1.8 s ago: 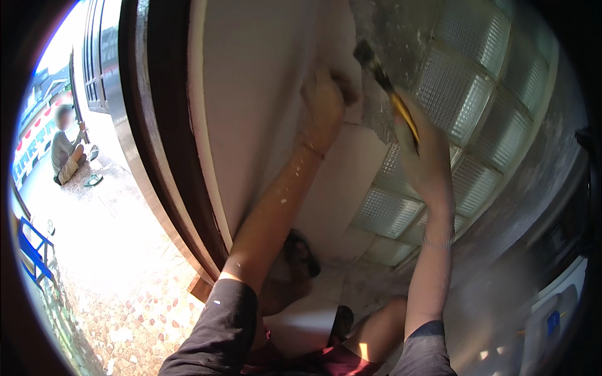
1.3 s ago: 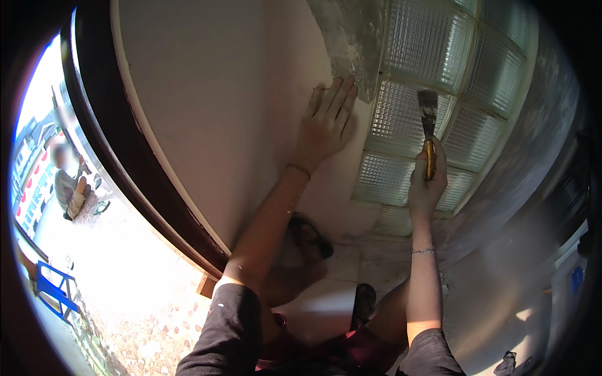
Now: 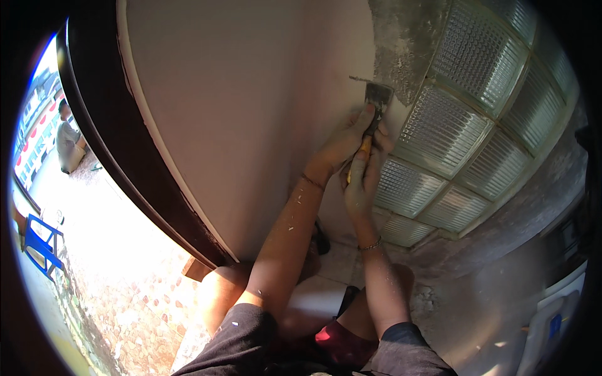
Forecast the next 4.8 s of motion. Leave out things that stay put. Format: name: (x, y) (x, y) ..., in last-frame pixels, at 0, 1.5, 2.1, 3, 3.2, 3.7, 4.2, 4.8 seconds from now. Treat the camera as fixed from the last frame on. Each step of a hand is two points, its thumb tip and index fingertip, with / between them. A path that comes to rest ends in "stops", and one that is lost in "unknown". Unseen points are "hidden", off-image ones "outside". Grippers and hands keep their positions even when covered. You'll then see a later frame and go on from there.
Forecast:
yellow-handled metal scraper: (371, 132) (373, 128) (376, 126) (377, 117) (377, 116) (377, 112) (381, 113) (387, 101)
left hand: (370, 104)/(382, 132) (373, 106)/(380, 132) (375, 104)/(383, 132) (377, 94)/(384, 124) (375, 90)/(385, 121) (377, 80)/(387, 111) (379, 84)/(389, 116) (383, 78)/(397, 109)
right hand: (364, 151)/(353, 144) (367, 149)/(363, 140) (365, 151)/(364, 138) (366, 141)/(363, 128) (368, 136)/(364, 126) (373, 127)/(365, 118) (371, 135)/(371, 122) (377, 128)/(375, 119)

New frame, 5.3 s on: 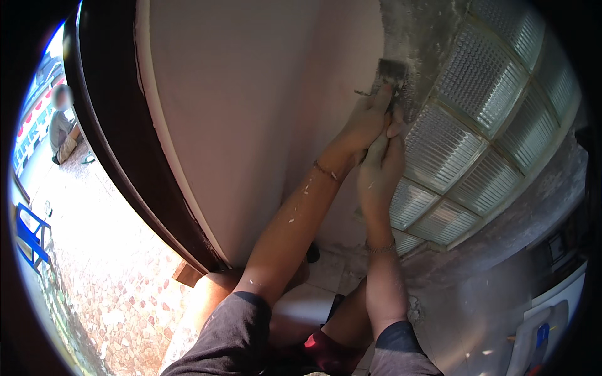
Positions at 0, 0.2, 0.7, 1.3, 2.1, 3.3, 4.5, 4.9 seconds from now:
yellow-handled metal scraper: (390, 111) (394, 100) (394, 89) (396, 97) (400, 74) (479, 221) (443, 205) (447, 214)
left hand: (388, 86)/(398, 118) (391, 78)/(402, 111) (391, 67)/(404, 99) (392, 70)/(409, 104) (394, 43)/(412, 78) (411, 74)/(406, 50) (379, 114)/(397, 85) (340, 92)/(342, 59)
right hand: (381, 135)/(376, 128) (382, 126)/(379, 116) (385, 115)/(383, 101) (390, 121)/(387, 110) (397, 93)/(393, 87) (467, 239)/(475, 234) (435, 220)/(441, 216) (436, 220)/(444, 217)

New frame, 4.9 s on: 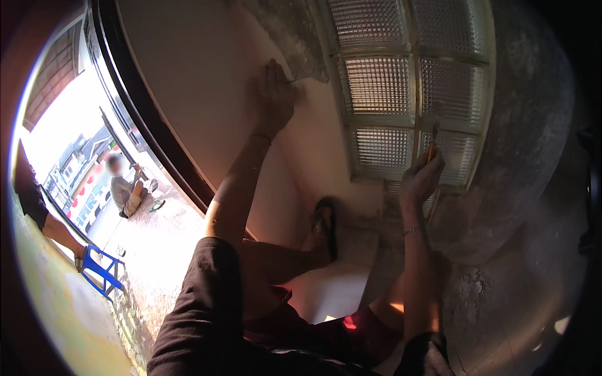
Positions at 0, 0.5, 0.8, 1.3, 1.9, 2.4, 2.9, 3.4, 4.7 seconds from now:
yellow-handled metal scraper: (433, 144) (411, 138) (411, 140) (426, 138) (437, 144) (431, 141) (437, 146) (455, 174) (530, 230)
left hand: (291, 87)/(278, 67) (316, 172)/(329, 161) (283, 193)/(287, 183) (290, 217)/(297, 216) (311, 265)/(321, 263) (310, 300)/(316, 300) (315, 286)/(324, 279) (325, 258)/(321, 248) (362, 272)/(352, 256)
right hand: (423, 154)/(432, 148) (401, 151)/(412, 142) (401, 150)/(412, 142) (416, 149)/(429, 141) (431, 151)/(442, 142) (423, 148)/(431, 139) (423, 150)/(436, 146) (444, 179)/(454, 173) (518, 231)/(523, 232)

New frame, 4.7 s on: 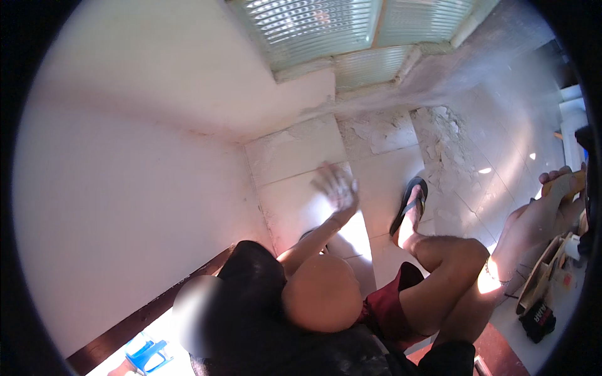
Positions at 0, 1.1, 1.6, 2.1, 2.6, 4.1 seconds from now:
yellow-handled metal scraper: (578, 180) (571, 169) (574, 169) (573, 165) (574, 165) (554, 157)
left hand: (337, 170)/(316, 159) (326, 151)/(308, 136) (272, 136)/(253, 140) (281, 141)/(259, 139) (356, 139)/(338, 123) (280, 168)/(261, 160)
right hand: (570, 175)/(567, 166) (561, 171)/(557, 165) (562, 174)/(559, 164) (560, 171)/(558, 158) (564, 168)/(563, 152) (552, 153)/(549, 144)

